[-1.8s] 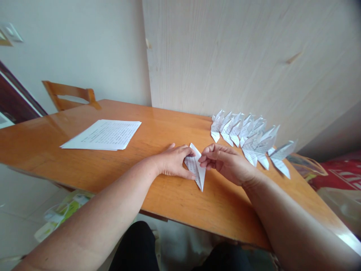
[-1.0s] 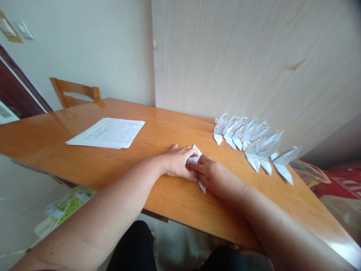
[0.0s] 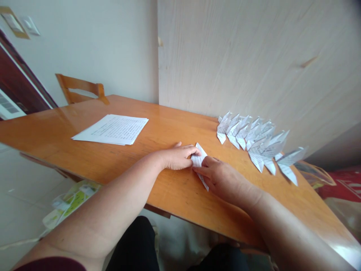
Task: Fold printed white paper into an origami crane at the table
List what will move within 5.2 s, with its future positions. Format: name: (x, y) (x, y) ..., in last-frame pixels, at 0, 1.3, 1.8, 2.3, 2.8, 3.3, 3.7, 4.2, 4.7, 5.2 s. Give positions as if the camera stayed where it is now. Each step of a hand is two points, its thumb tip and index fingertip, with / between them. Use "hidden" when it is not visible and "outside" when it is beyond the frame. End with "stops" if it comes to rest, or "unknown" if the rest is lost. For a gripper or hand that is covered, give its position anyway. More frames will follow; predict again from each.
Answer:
left hand: (196, 162)/(202, 161) (194, 163)/(205, 162) (193, 162)/(205, 163) (195, 160)/(205, 161) (199, 163)/(204, 161) (208, 172)/(204, 162) (208, 177)/(205, 163) stops
right hand: (202, 175)/(194, 174) (216, 202)/(206, 197) (219, 177)/(208, 167) (195, 183)/(197, 166) (192, 199)/(201, 172) (190, 224)/(203, 183) (215, 191)/(210, 188) (215, 172)/(211, 171) (216, 188)/(211, 185) (221, 210)/(212, 205)

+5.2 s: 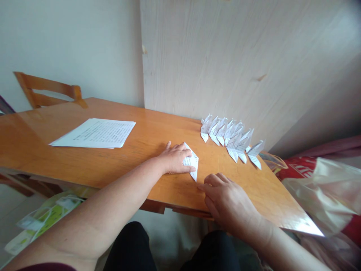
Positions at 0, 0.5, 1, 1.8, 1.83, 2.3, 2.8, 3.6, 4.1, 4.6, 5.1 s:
folded printed white paper: (191, 161) (191, 161) (191, 160) (190, 160) (190, 160) (191, 160) (191, 160) (199, 188) (198, 173) (194, 175) (196, 179)
left hand: (196, 171)/(192, 158) (196, 171)/(192, 158) (195, 171)/(192, 158) (182, 157)/(189, 153) (182, 156)/(189, 153) (185, 159)/(190, 157) (185, 160)/(191, 160) (200, 219)/(201, 192) (194, 162)/(199, 162) (187, 157)/(186, 148) (189, 179)/(194, 179)
right hand: (208, 194)/(201, 193) (201, 194)/(197, 192) (195, 193)/(192, 176) (193, 195)/(191, 181) (193, 195)/(191, 181) (193, 195)/(190, 181) (195, 194)/(190, 176) (216, 170)/(210, 164) (227, 169)/(212, 163) (205, 180)/(205, 167) (208, 178)/(203, 170)

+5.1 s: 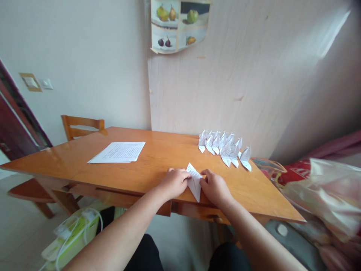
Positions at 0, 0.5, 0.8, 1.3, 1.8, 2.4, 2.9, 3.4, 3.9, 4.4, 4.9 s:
left hand: (188, 180)/(193, 181) (188, 180)/(192, 181) (187, 179)/(191, 174) (189, 176)/(190, 176) (192, 174)/(190, 178) (193, 171)/(190, 177) (181, 182)/(188, 177) (189, 179)/(188, 181) (191, 184)/(189, 179) (186, 181)/(189, 176) (184, 176)/(190, 171)
right hand: (203, 179)/(200, 174) (196, 182)/(190, 174) (201, 178)/(195, 170) (196, 178)/(196, 173) (207, 186)/(198, 182) (209, 186)/(194, 178) (208, 191)/(197, 184) (205, 187)/(198, 187) (204, 186)/(198, 189) (202, 176)/(200, 180) (190, 188)/(192, 172)

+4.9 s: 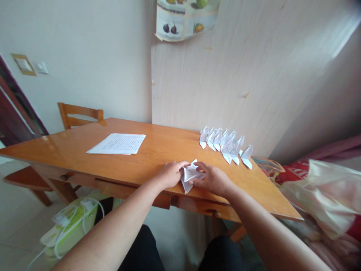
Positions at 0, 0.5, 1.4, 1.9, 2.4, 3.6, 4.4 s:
left hand: (185, 171)/(191, 166) (184, 172)/(188, 157) (184, 167)/(188, 168) (186, 167)/(185, 173) (188, 172)/(187, 172) (187, 172)/(186, 170) (196, 179)/(189, 173)
right hand: (191, 183)/(194, 167) (200, 173)/(200, 173) (199, 171)/(201, 173) (198, 169)/(200, 170) (197, 171)/(201, 174) (201, 174)/(202, 177) (199, 175)/(204, 178)

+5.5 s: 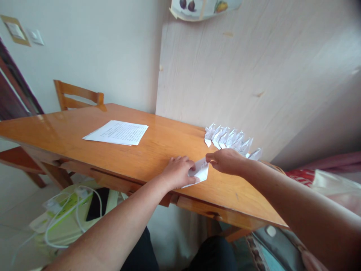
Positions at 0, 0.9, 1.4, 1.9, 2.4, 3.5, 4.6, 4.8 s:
folded printed white paper: (198, 172) (198, 172) (199, 172) (198, 167) (201, 165) (199, 170) stops
left hand: (198, 181)/(194, 171) (199, 181)/(196, 170) (198, 179)/(199, 171) (191, 165)/(195, 165) (191, 159)/(192, 163) (193, 159)/(196, 161) (196, 164)/(197, 161) (197, 164)/(197, 162)
right hand: (213, 163)/(209, 163) (208, 158)/(207, 157) (203, 153)/(209, 162) (205, 158)/(212, 167) (207, 164)/(210, 166) (208, 173)/(201, 173) (204, 170)/(204, 172) (206, 170)/(205, 173)

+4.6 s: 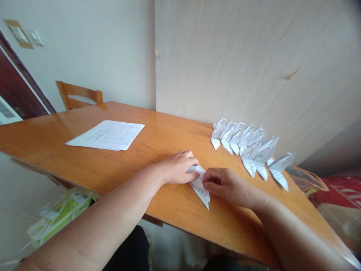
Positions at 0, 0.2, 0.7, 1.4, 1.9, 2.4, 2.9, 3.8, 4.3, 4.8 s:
left hand: (197, 175)/(199, 171) (198, 176)/(199, 171) (201, 175)/(199, 170) (203, 187)/(199, 170) (206, 170)/(200, 172) (203, 179)/(204, 172) (200, 171)/(205, 168) (206, 181)/(205, 180) stops
right hand: (207, 186)/(207, 189) (210, 186)/(209, 190) (212, 185)/(210, 189) (212, 194)/(204, 195) (212, 190)/(213, 187) (220, 193)/(210, 180) (216, 178)/(209, 173) (213, 183)/(212, 178) (213, 181)/(214, 181) (212, 181)/(211, 181)

